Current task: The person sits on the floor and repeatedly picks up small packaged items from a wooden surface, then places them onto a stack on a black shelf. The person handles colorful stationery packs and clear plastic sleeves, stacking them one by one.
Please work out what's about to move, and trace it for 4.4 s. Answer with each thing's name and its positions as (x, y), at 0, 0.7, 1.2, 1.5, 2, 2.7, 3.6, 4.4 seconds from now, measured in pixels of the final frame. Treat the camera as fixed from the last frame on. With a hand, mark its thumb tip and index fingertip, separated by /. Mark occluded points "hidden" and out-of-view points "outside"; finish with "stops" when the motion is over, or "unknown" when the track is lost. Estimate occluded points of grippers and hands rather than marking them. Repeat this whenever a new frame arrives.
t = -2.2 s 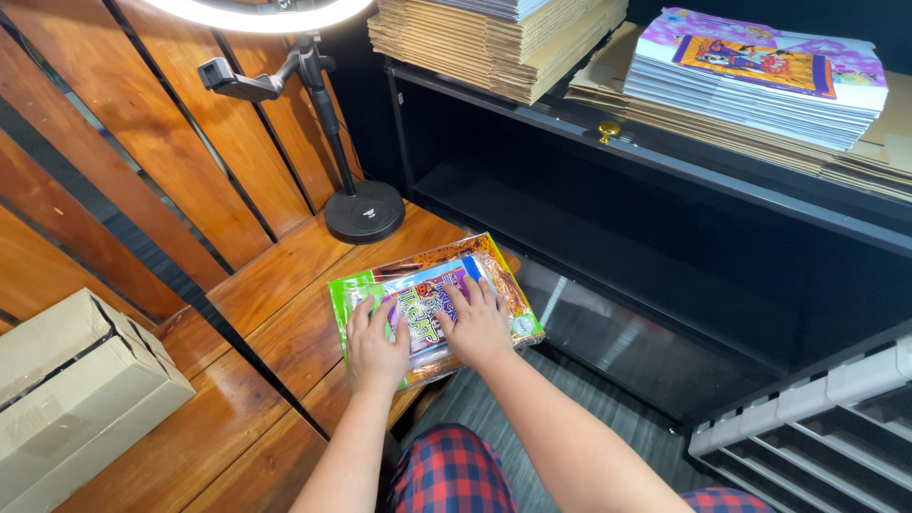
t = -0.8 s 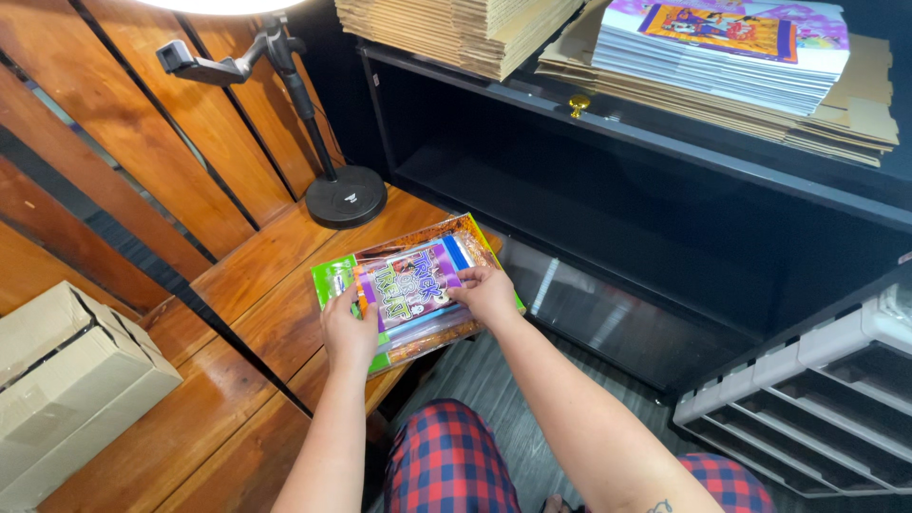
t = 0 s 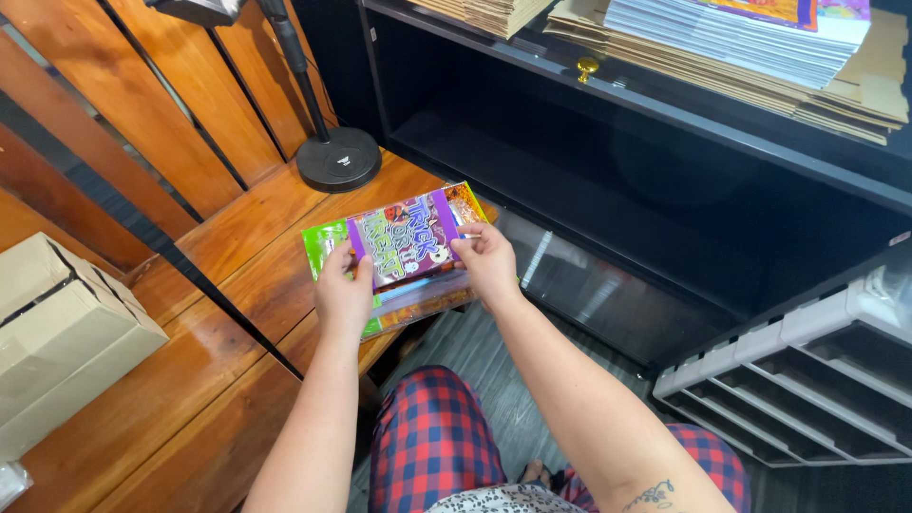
purple Trick or Treat packet: (403, 239) (505, 132) outside outside outside outside outside outside
left hand: (369, 260)/(351, 245) (477, 198)/(441, 126) (626, 34)/outside outside outside outside (391, 270)/(381, 253) (389, 298)/(374, 276)
right hand: (454, 240)/(456, 230) (562, 180)/(573, 143) (738, 55)/(768, 13) (816, 14)/outside (833, 7)/outside (796, 20)/(797, 12) (640, 176)/(642, 169) (461, 267)/(464, 250)

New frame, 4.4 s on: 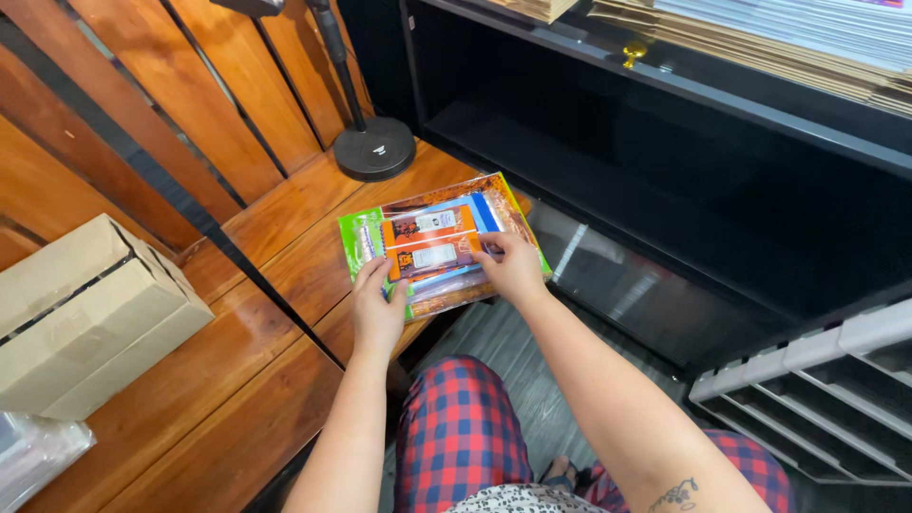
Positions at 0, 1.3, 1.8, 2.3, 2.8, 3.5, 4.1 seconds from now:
orange Halloween packet: (432, 241) (429, 245) (432, 244) (431, 240) (433, 237) (587, 40) outside
left hand: (404, 283)/(390, 260) (406, 281)/(393, 267) (401, 277)/(387, 257) (405, 280)/(387, 260) (407, 276)/(388, 257) (508, 105)/(489, 68) outside
right hand: (476, 255)/(480, 237) (468, 269)/(478, 238) (471, 268)/(477, 241) (471, 264)/(476, 243) (471, 257)/(479, 236) (637, 89)/(654, 59) outside

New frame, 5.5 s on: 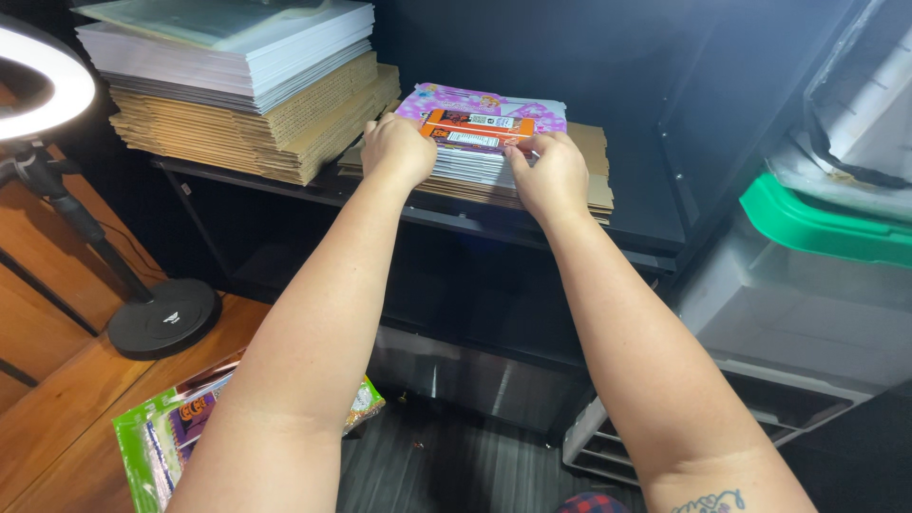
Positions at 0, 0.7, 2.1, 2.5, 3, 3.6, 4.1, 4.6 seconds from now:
orange Halloween packet: (477, 130) (477, 148) stops
orange packet with purple ends: (192, 415) (192, 415) (192, 415) (192, 415) (204, 457) stops
left hand: (428, 137)/(422, 132) (365, 312)/(356, 282) (220, 486)/(218, 461) (218, 483)/(217, 464) (216, 478)/(197, 463) (222, 479)/(203, 461) stops
right hand: (509, 152)/(518, 147) (460, 225)/(462, 211) (308, 432)/(297, 409) (308, 430)/(301, 411) (307, 419)/(315, 395) (302, 433)/(303, 399) (309, 427)/(302, 406) (307, 431)/(299, 407)

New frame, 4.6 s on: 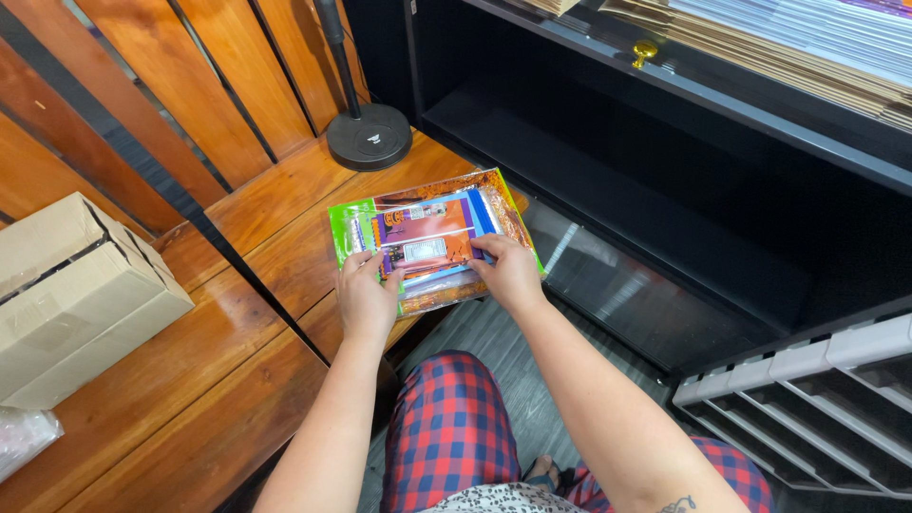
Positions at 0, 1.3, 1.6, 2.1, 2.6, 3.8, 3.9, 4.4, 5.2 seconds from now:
orange packet with purple ends: (426, 237) (441, 180) (540, 75) outside outside outside outside outside hidden
left hand: (399, 274)/(381, 256) (402, 222)/(388, 202) (471, 120)/(462, 98) outside outside outside outside (443, 189)/(433, 164) (397, 284)/(390, 261)
right hand: (472, 262)/(471, 240) (489, 215)/(492, 201) (588, 129)/(596, 112) outside outside (911, 1)/outside (910, 3)/outside (822, 113)/(855, 89) (473, 261)/(472, 237)

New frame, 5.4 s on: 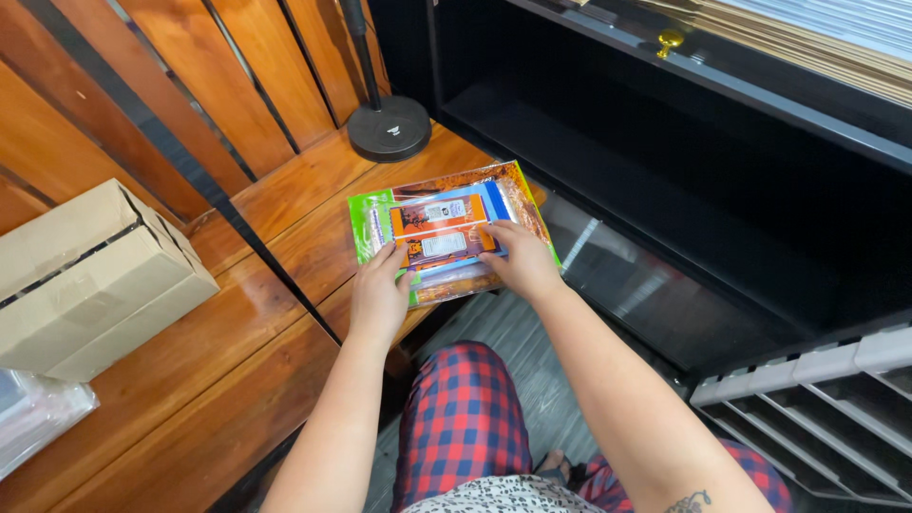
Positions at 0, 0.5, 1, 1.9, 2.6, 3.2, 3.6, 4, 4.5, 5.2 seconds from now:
orange Halloween packet: (442, 229) (443, 234) (444, 230) (444, 227) (443, 227) (442, 226) (444, 197) (560, 91) outside outside
left hand: (411, 274)/(405, 245) (412, 275)/(408, 257) (414, 270)/(406, 254) (407, 263)/(403, 249) (411, 265)/(407, 254) (409, 263)/(405, 254) (408, 241)/(402, 233) (498, 143)/(496, 128) outside outside
right hand: (485, 256)/(483, 226) (486, 255)/(485, 235) (489, 246)/(485, 235) (489, 240)/(486, 233) (488, 242)/(485, 235) (486, 242)/(484, 234) (494, 220)/(494, 213) (633, 128)/(639, 116) outside outside

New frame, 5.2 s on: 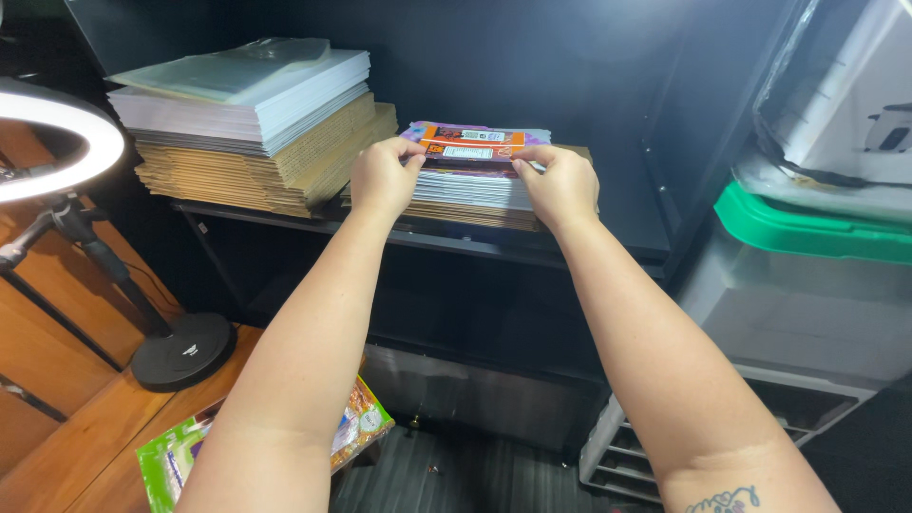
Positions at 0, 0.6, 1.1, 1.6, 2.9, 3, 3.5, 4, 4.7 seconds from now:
orange Halloween packet: (472, 143) (470, 152) (470, 154) (469, 162) hidden hidden hidden hidden hidden
left hand: (421, 159)/(427, 153) (417, 165)/(423, 161) (419, 176)/(425, 165) (351, 283)/(335, 246) (248, 504)/(226, 480) (248, 505)/(229, 480) (242, 500)/(226, 484) stops
right hand: (521, 162)/(516, 153) (516, 170)/(513, 164) (513, 175)/(507, 170) (492, 204)/(493, 190) (315, 452)/(307, 422) (316, 451)/(308, 423) stops

